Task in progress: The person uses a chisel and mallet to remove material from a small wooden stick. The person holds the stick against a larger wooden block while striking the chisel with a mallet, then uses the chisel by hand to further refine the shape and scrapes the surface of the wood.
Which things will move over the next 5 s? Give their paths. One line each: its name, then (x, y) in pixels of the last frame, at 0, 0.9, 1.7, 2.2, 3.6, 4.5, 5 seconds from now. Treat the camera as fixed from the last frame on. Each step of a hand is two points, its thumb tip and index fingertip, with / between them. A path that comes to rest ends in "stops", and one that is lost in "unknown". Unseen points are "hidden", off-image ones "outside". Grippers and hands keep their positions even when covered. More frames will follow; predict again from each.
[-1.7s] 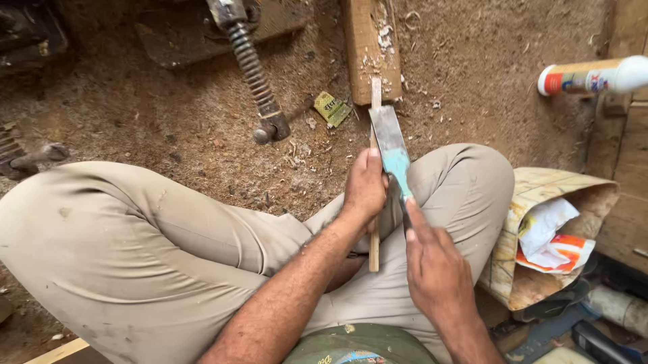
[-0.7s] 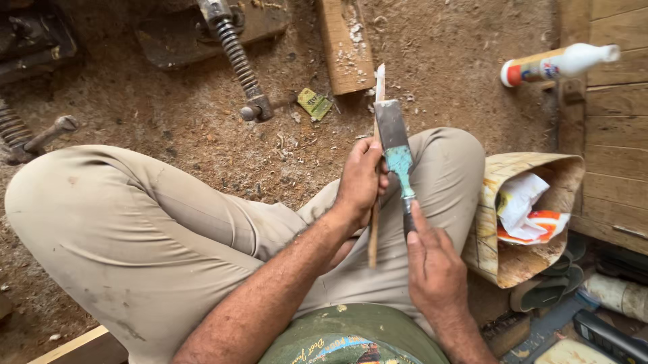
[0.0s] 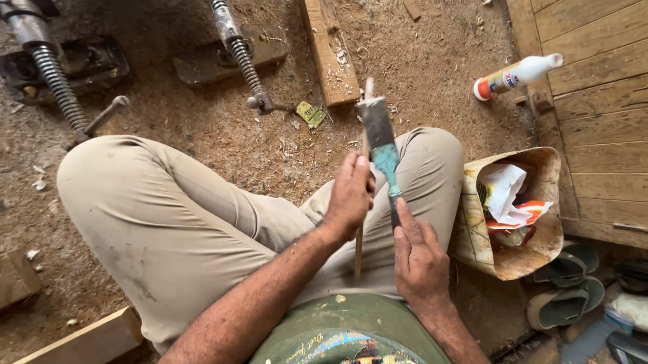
thin wooden stick: (363, 178) (367, 205) (357, 203) (362, 209) (361, 208) (344, 196) (342, 188)
wide chisel with teal neck and black handle: (388, 167) (392, 179) (413, 167) (391, 180) (392, 168) (395, 163) (368, 184)
left hand: (364, 158)/(374, 161) (369, 184)/(379, 181) (360, 189)/(370, 186) (366, 188)/(374, 185) (366, 192)/(371, 191) (351, 179)/(350, 178) (340, 171)/(344, 152)
right hand: (399, 228)/(401, 198) (399, 245)/(406, 215) (410, 242)/(418, 211) (396, 249)/(403, 220) (402, 233)/(408, 204) (405, 232)/(409, 201) (389, 248)/(387, 220)

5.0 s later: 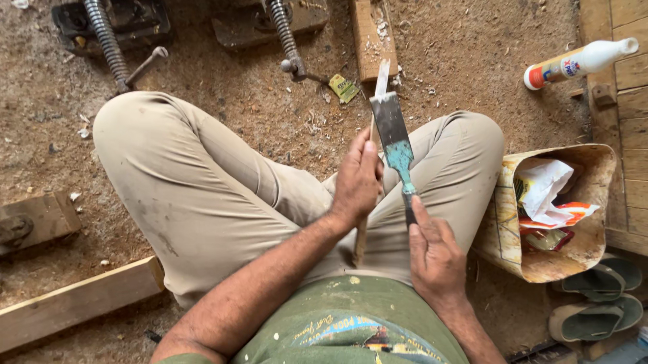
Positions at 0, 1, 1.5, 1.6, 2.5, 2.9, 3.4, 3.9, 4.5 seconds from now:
thin wooden stick: (371, 164) (375, 162) (357, 155) (354, 153) (357, 158) (361, 168) (354, 151) (361, 162) (349, 152)
wide chisel with teal neck and black handle: (400, 162) (417, 141) (440, 135) (416, 142) (414, 128) (393, 125) (449, 118) (397, 126) (405, 141)
left hand: (371, 145)/(377, 126) (379, 145)/(386, 130) (358, 135)/(365, 119) (353, 134)/(357, 116) (352, 133)/(373, 138) (358, 138)/(379, 143) (348, 128)/(371, 137) (359, 135)/(382, 149) (340, 125)/(361, 124)
right hand: (414, 231)/(415, 201) (421, 217)/(428, 186) (440, 204)/(448, 174) (426, 213)/(432, 182) (427, 204)/(429, 174) (407, 194)/(411, 165) (447, 196)/(460, 164) (414, 194)/(420, 163) (418, 214)/(427, 183)

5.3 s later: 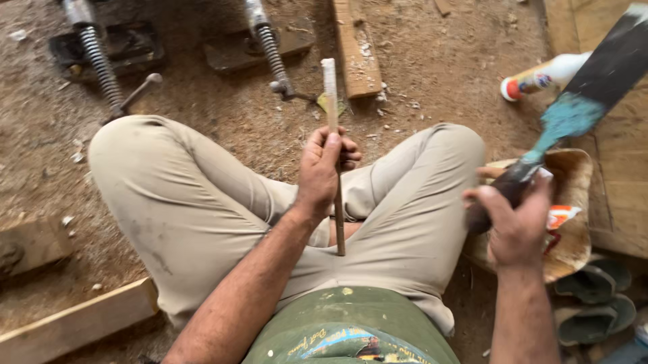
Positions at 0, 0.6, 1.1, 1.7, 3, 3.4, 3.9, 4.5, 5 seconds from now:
thin wooden stick: (335, 158) (295, 129) (310, 103) (355, 143) (390, 178) (414, 174) (418, 178) (423, 176) (405, 175)
wide chisel with teal neck and black handle: (562, 123) (452, 50) (446, 87) (436, 79) stops
left hand: (333, 133)/(344, 131) (287, 108)/(304, 123) (297, 95)/(298, 87) (330, 124)/(334, 118) (319, 132)/(313, 119) (318, 127)/(321, 113) (340, 136)/(345, 132) (348, 140)/(349, 135) (331, 135)/(337, 124)
right hand: (487, 186)/(508, 160) (461, 75)/(474, 69) (454, 87)/(467, 84) (413, 188)/(398, 189) (438, 220)/(438, 201) (454, 214)/(460, 195) (458, 209)/(469, 199) (470, 203)/(478, 201) (449, 214)/(460, 204)

